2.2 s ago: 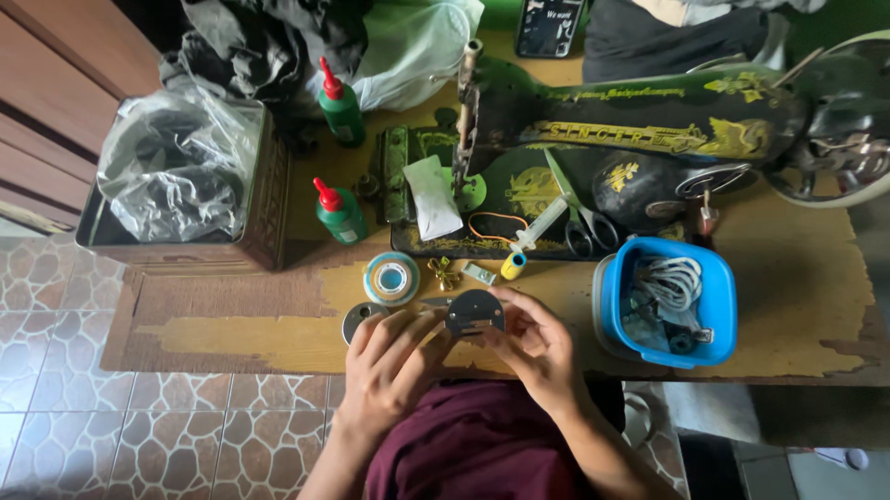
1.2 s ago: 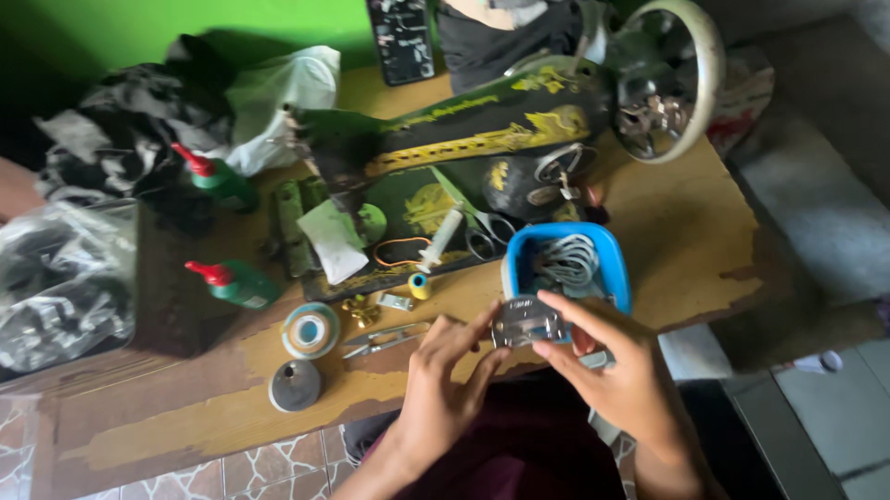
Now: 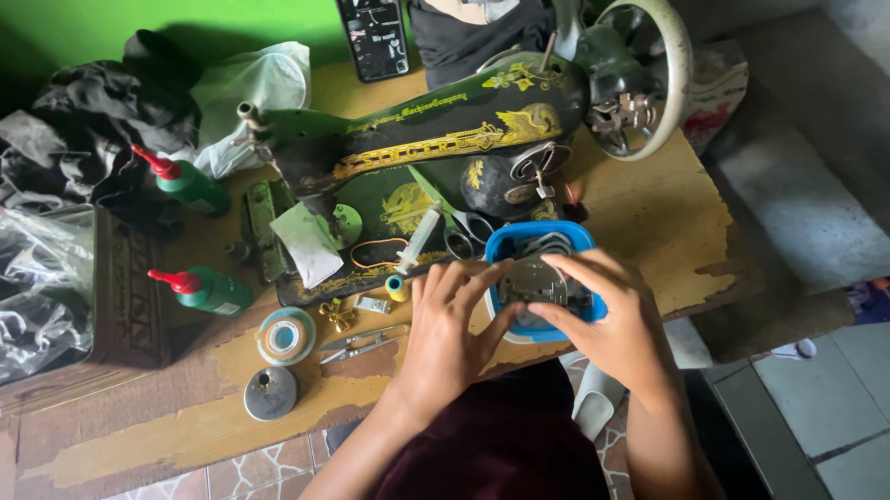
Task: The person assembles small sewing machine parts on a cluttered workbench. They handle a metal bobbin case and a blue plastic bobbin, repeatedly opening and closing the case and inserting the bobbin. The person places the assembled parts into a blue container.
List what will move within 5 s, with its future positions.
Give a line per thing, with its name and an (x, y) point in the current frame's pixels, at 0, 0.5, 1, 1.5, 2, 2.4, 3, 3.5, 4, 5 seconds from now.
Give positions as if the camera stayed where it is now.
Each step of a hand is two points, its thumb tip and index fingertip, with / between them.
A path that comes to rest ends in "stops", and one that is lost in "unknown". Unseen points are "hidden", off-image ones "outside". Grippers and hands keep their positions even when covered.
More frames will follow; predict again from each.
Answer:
round metal needle plate: (535, 283) (544, 263) (538, 257) (537, 265) stops
round silver case with blue rim: (271, 393) (271, 393) (271, 393) (271, 393) (271, 393) (271, 393) (363, 373) (369, 368) stops
left hand: (518, 310)/(506, 260) (534, 323)/(517, 271) (538, 334)/(518, 273) (456, 385)/(450, 356) (280, 421)/(214, 403) (283, 419)/(215, 405) (360, 414)/(317, 379) (353, 425)/(310, 371) (344, 418)/(318, 372) (350, 427)/(326, 366)
right hand: (534, 308)/(549, 257) (550, 278)/(562, 239) (551, 271)/(561, 239) (530, 308)/(538, 298) (341, 400)/(329, 395) (333, 406)/(321, 399) (357, 416)/(342, 354) (364, 411)/(349, 344) (364, 408)/(341, 353) (366, 408)/(346, 348)

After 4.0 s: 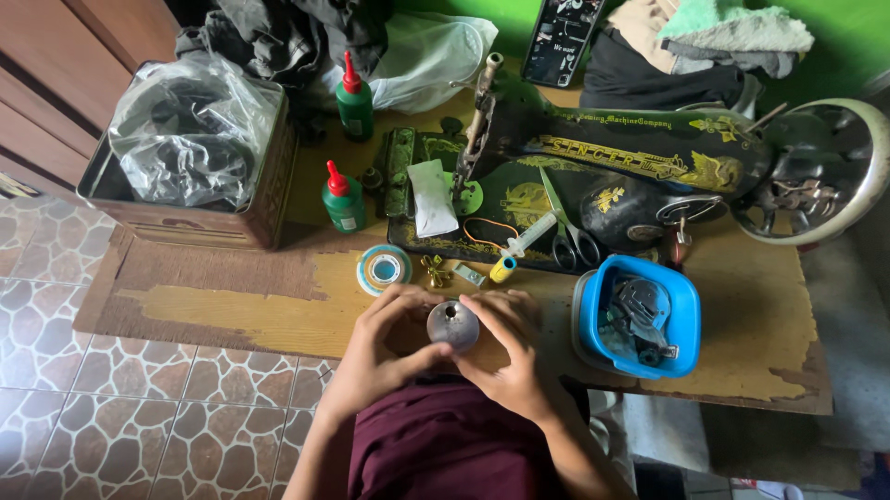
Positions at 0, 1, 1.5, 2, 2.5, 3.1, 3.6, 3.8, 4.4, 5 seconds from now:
left hand: (448, 354)/(438, 305) (447, 364)/(449, 303) (450, 382)/(455, 304) (451, 376)/(453, 305) (447, 368)/(444, 309) (448, 370)/(448, 301) (448, 376)/(446, 303) (454, 368)/(443, 303) (453, 372)/(453, 302) (447, 372)/(446, 305)

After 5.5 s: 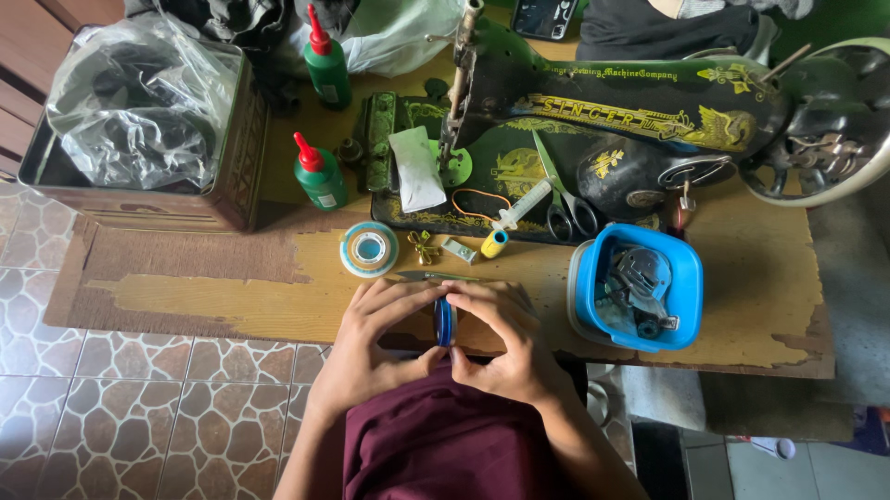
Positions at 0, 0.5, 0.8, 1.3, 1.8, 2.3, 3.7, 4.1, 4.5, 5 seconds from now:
round silver case with blue rim: (445, 322) (446, 328) (444, 330) (435, 322) (440, 322) (454, 324) (441, 333) (431, 323) (441, 305) (450, 311)
left hand: (438, 355)/(440, 286) (440, 360)/(441, 296) (441, 362)/(428, 300) (426, 357)/(421, 295) (423, 359)/(422, 294) (432, 359)/(433, 295) (434, 368)/(432, 308) (420, 354)/(419, 293) (429, 350)/(423, 276) (421, 323)/(424, 291)
right hand: (455, 344)/(453, 294) (454, 346)/(456, 302) (450, 350)/(451, 303) (445, 348)/(452, 288) (443, 354)/(457, 288) (447, 353)/(467, 290) (438, 363)/(456, 295) (441, 352)/(453, 295) (448, 333)/(457, 289) (471, 320)/(480, 318)

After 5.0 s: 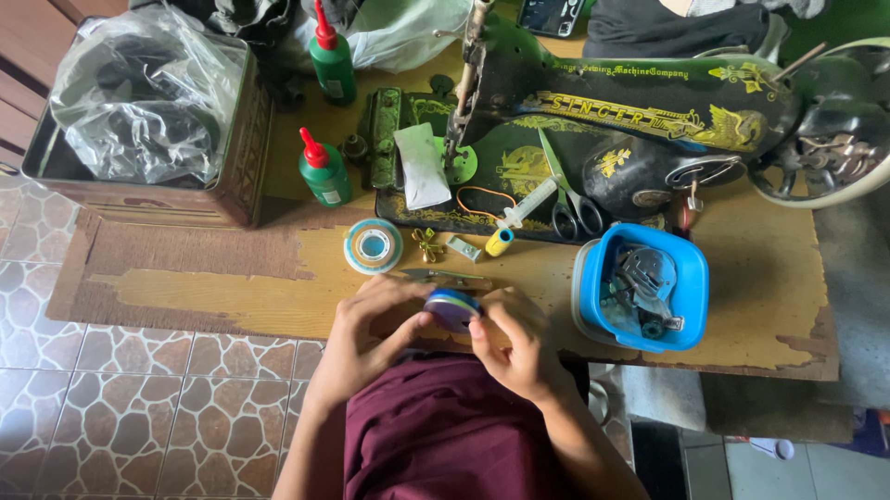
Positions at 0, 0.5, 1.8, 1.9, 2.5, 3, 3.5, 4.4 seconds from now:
left hand: (424, 321)/(428, 289) (426, 322)/(425, 298) (434, 336)/(421, 312) (433, 335)/(420, 309) (433, 332)/(425, 305) (433, 331)/(425, 302) (435, 332)/(422, 308) (438, 338)/(424, 321)
right hand: (474, 319)/(483, 317) (464, 330)/(482, 328) (466, 337)/(479, 330) (467, 337)/(481, 331) (466, 333)/(480, 321) (458, 336)/(474, 312) (462, 327)/(486, 284) (449, 340)/(473, 277)

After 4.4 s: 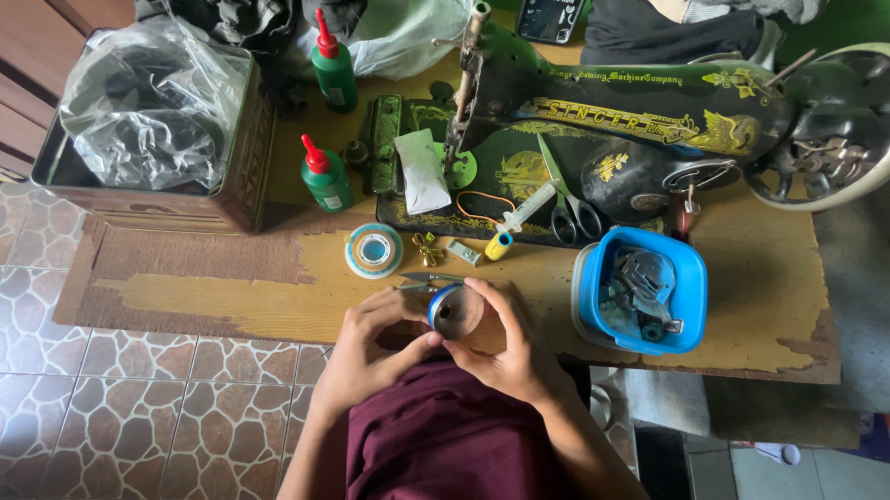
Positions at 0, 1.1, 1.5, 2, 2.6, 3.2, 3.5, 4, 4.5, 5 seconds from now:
round silver case with blue rim: (455, 311) (453, 320) (454, 323) (447, 323) (441, 321) (440, 326) stops
left hand: (439, 341)/(424, 324) (444, 356)/(428, 295) (445, 360)/(434, 289) (436, 356)/(437, 290) (428, 357)/(430, 292) (428, 360)/(429, 299) (427, 361)/(426, 297) (425, 363)/(421, 298) (425, 362)/(426, 297) (425, 361)/(428, 297)
right hand: (449, 343)/(473, 281) (449, 348)/(462, 283) (446, 354)/(462, 289) (448, 353)/(454, 292) (447, 351)/(456, 285) (448, 355)/(446, 292) (446, 360)/(446, 294) stops

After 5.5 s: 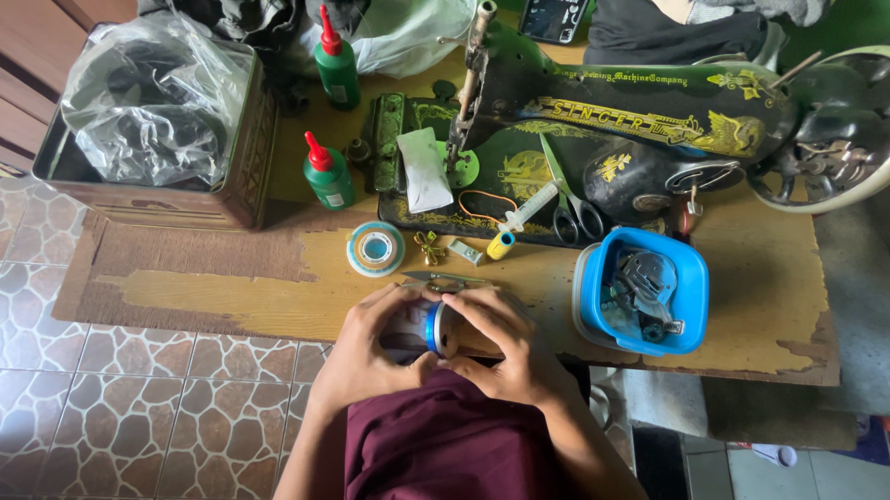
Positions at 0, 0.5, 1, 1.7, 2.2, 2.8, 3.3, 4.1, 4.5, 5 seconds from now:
round silver case with blue rim: (441, 329) (440, 330) (440, 330) (431, 327) (294, 356) (220, 383) (228, 387) (239, 376) stops
left hand: (429, 360)/(429, 299) (426, 361)/(427, 297) (425, 361)/(424, 299) (427, 357)/(421, 296) (305, 394)/(276, 327) (241, 416)/(193, 369) (246, 421)/(208, 371) (251, 411)/(220, 358) (254, 412)/(226, 358) (261, 407)/(211, 358)
right hand: (444, 363)/(450, 295) (442, 364)/(450, 297) (444, 362)/(448, 297) (434, 358)/(437, 290) (313, 376)/(272, 316) (245, 400)/(209, 354) (253, 406)/(213, 360) (261, 396)/(236, 346) stops

